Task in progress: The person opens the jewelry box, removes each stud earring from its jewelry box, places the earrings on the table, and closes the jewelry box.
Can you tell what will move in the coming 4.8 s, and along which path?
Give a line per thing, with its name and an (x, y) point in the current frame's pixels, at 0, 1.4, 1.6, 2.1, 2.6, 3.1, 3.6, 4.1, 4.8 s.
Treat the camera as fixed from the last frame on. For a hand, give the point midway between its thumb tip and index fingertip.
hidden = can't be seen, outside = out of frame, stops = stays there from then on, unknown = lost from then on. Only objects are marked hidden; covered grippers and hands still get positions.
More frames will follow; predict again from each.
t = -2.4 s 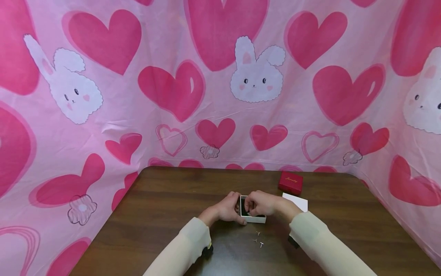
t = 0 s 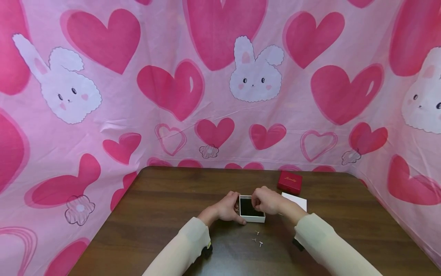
right hand: (255, 210) (264, 211) (264, 212) (265, 215) (265, 218) (265, 219) (264, 225) (265, 235) (265, 241)

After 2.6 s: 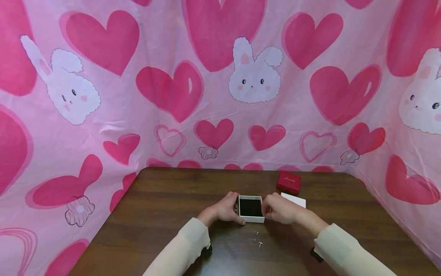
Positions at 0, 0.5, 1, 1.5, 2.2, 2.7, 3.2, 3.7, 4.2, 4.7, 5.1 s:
right hand: (264, 218) (265, 219) (264, 226) (264, 236) (265, 242) (264, 240) (265, 228) (271, 218) (281, 209) (287, 209) (287, 208)

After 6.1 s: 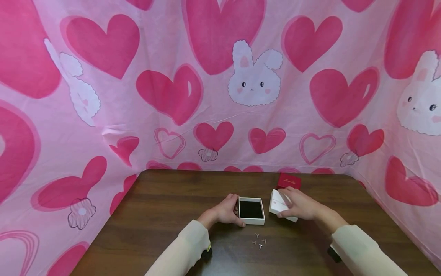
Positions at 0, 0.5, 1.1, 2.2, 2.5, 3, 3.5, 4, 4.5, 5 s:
white jewelry box lid: (284, 205) (281, 206) (278, 208) (274, 211) (274, 211) (273, 211) (271, 210) (268, 210) (266, 209) (263, 209)
right hand: (279, 205) (276, 207) (273, 208) (269, 212) (269, 212) (266, 211) (264, 211) (262, 210) (260, 210) (257, 210)

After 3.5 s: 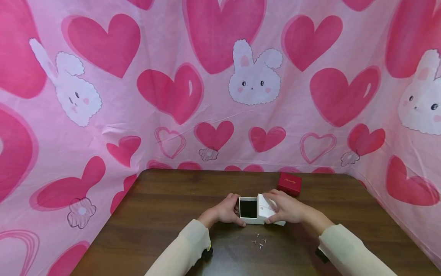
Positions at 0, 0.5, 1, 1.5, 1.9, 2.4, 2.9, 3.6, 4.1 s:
white jewelry box lid: (271, 209) (269, 209) (267, 209) (263, 208) (260, 207) (258, 206) (255, 206) (253, 207) (252, 208)
right hand: (264, 210) (262, 210) (260, 210) (258, 209) (255, 209) (253, 210) (249, 208) (246, 209) (245, 210)

